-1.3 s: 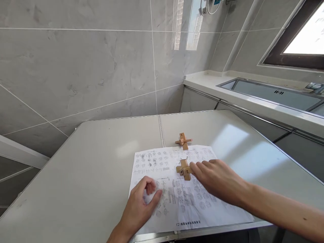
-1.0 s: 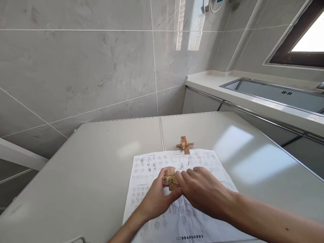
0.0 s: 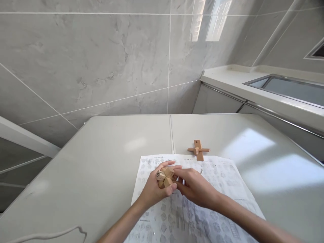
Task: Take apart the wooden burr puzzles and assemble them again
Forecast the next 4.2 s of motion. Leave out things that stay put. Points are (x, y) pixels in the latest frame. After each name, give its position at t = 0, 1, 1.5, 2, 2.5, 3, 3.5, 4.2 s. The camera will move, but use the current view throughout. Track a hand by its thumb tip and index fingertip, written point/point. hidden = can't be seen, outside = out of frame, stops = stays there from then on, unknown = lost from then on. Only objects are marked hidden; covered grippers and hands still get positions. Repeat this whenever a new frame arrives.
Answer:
light wooden notched bar with end mark: (164, 177) (169, 174) (170, 174) (170, 175) (170, 175) (169, 176) (172, 181) (171, 174)
light wooden notched bar: (167, 177) (171, 172) (171, 173) (170, 173) (171, 174) (171, 174) (161, 165) (147, 153)
light wooden notched bar: (169, 173) (175, 171) (176, 173) (176, 173) (176, 173) (177, 175) (171, 172) (154, 174)
left hand: (179, 186)/(175, 163) (178, 183)/(176, 166) (176, 186)/(178, 167) (177, 187)/(177, 166) (179, 188)/(177, 167) (179, 188)/(176, 166) (164, 174)/(167, 158) (154, 153)/(147, 148)
right hand: (176, 182)/(179, 188) (175, 173)/(176, 189) (175, 174)/(177, 190) (175, 174)/(178, 191) (175, 175)/(180, 193) (175, 176)/(182, 194) (174, 175)/(174, 193) (176, 172)/(175, 188)

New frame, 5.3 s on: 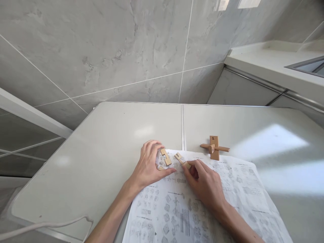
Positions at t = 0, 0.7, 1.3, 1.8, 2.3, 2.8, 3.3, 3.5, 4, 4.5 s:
light wooden notched bar with end mark: (182, 161) (182, 161) (181, 161) (180, 162) (179, 161) (174, 165) (159, 152) (160, 152) (156, 150) (156, 150)
light wooden notched bar: (166, 157) (167, 156) (168, 158) (167, 157) (170, 160) (168, 166) (155, 154) (157, 155) (152, 153) (152, 153)
light wooden notched bar: (160, 167) (164, 166) (163, 164) (161, 163) (162, 166) (163, 170) (152, 158) (155, 158) (149, 156) (149, 156)
left hand: (175, 169)/(165, 148) (161, 155)/(159, 158) (176, 175)/(171, 148) (172, 172)/(164, 148) (175, 172)/(171, 150) (179, 175)/(179, 156) (163, 155)/(159, 142) (166, 157)/(161, 142) (176, 174)/(181, 174) (177, 175)/(180, 177)
right hand: (186, 166)/(189, 170) (185, 165)/(189, 170) (183, 165)/(188, 171) (182, 165)/(187, 171) (179, 168)/(187, 173) (180, 169)/(178, 170) (181, 168)/(180, 171) (182, 168)/(180, 170) (184, 167)/(182, 171) (209, 147)/(198, 150)

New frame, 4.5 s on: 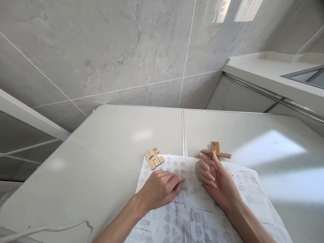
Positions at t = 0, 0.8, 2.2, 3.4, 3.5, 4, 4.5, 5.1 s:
brown wooden plate with C-shaped slot: (216, 149) (189, 169) (176, 171) (192, 175) (192, 175) (191, 177) (192, 176) (189, 176)
brown wooden plate with side notch: (222, 155) (194, 177) (182, 179) (191, 168) stops
brown wooden plate with closed slot: (213, 155) (196, 165) (184, 166) (187, 164) stops
left hand: (179, 182)/(182, 184) (183, 181)/(174, 160) (190, 201)/(178, 159) (183, 175)/(181, 180) (183, 175)/(181, 180) (180, 175)/(179, 180) stops
right hand: (212, 153)/(200, 156) (186, 181)/(188, 193) (186, 184)/(180, 183) (193, 172)/(191, 178) (193, 172)/(192, 179) (193, 171)/(193, 182) (195, 171)/(191, 178) (193, 173)/(192, 182)

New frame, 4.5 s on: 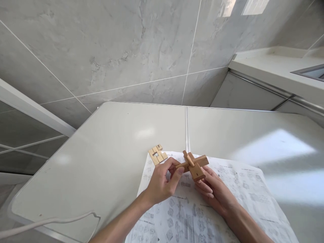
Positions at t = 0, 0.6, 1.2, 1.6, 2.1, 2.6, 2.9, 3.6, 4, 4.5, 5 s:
brown wooden plate with C-shaped slot: (195, 171) (191, 172) (194, 173) (193, 174) (198, 170) (193, 172) (186, 177) (171, 155) (182, 169) (177, 164) (176, 162)
brown wooden plate with side notch: (195, 163) (194, 162) (196, 163) (194, 164) (188, 165) (185, 166) (181, 171) (198, 157) (201, 155) (200, 156) (198, 156)
brown wooden plate with closed slot: (189, 159) (187, 159) (188, 160) (186, 161) (190, 158) (187, 159) (180, 165) (202, 156) (205, 154) (203, 155) (202, 156)
left hand: (184, 169)/(181, 175) (183, 169)/(181, 175) (184, 169)/(183, 175) (183, 169)/(182, 176) (183, 166)/(181, 173) (192, 183)/(180, 153) (195, 194)/(179, 150) (179, 165)/(164, 142) (185, 181)/(182, 156) (184, 174)/(180, 157) (180, 171)/(178, 156)
right hand: (198, 167)/(194, 173) (196, 169)/(195, 177) (197, 168)/(192, 172) (196, 170)/(195, 177) (201, 167)/(194, 168) (197, 167)/(195, 173) (192, 171)/(192, 177) (207, 162)/(208, 174) stops

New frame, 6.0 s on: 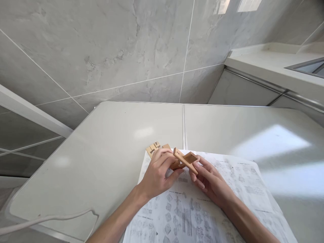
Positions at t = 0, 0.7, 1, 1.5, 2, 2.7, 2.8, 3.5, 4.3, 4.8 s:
brown wooden plate with side notch: (185, 161) (186, 173) (193, 174) (195, 173) (193, 175) (194, 171) (192, 165) (197, 166) (197, 166) (184, 169)
brown wooden plate with closed slot: (185, 161) (197, 170) (211, 171) (216, 169) (212, 174) (229, 160) (222, 151) (196, 157) (188, 162) (188, 162)
left hand: (182, 169)/(182, 166) (182, 174)/(182, 179) (185, 176)/(186, 179) (185, 177)/(186, 180) (184, 179)/(186, 185) (183, 176)/(184, 180) (183, 173)/(183, 178) (188, 177)/(184, 181) (191, 180)/(186, 174) (190, 178)/(185, 172)
right hand: (194, 161)/(192, 167) (200, 165)/(195, 177) (211, 165)/(207, 176) (212, 163)/(213, 179) (211, 174)/(208, 183) (221, 160)/(211, 160) (219, 154)/(215, 157) (198, 158)/(195, 167) (189, 164)/(186, 166) (189, 164)/(188, 167)

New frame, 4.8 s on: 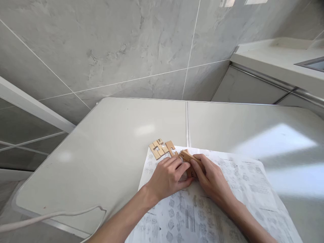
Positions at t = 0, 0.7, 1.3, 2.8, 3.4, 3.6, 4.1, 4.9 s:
brown wooden plate with C-shaped slot: (171, 148) (171, 148) (171, 145) (165, 152) stops
brown wooden plate with side notch: (187, 165) (183, 156) (182, 154) (172, 151) stops
brown wooden plate with closed slot: (191, 159) (196, 158) (194, 156) (179, 153) stops
left hand: (193, 175)/(188, 169) (187, 167)/(184, 161) (185, 165)/(183, 153) (188, 178)/(195, 176) (188, 178)/(194, 176) (187, 177)/(194, 176) (187, 175)/(193, 177) (164, 152)/(159, 132)
right hand: (192, 161)/(191, 164) (195, 158)/(199, 163) (195, 157)/(197, 158) (192, 166)/(187, 166) (192, 167)/(187, 167) (193, 167)/(186, 167) (192, 165)/(187, 168) (191, 163)/(187, 165)

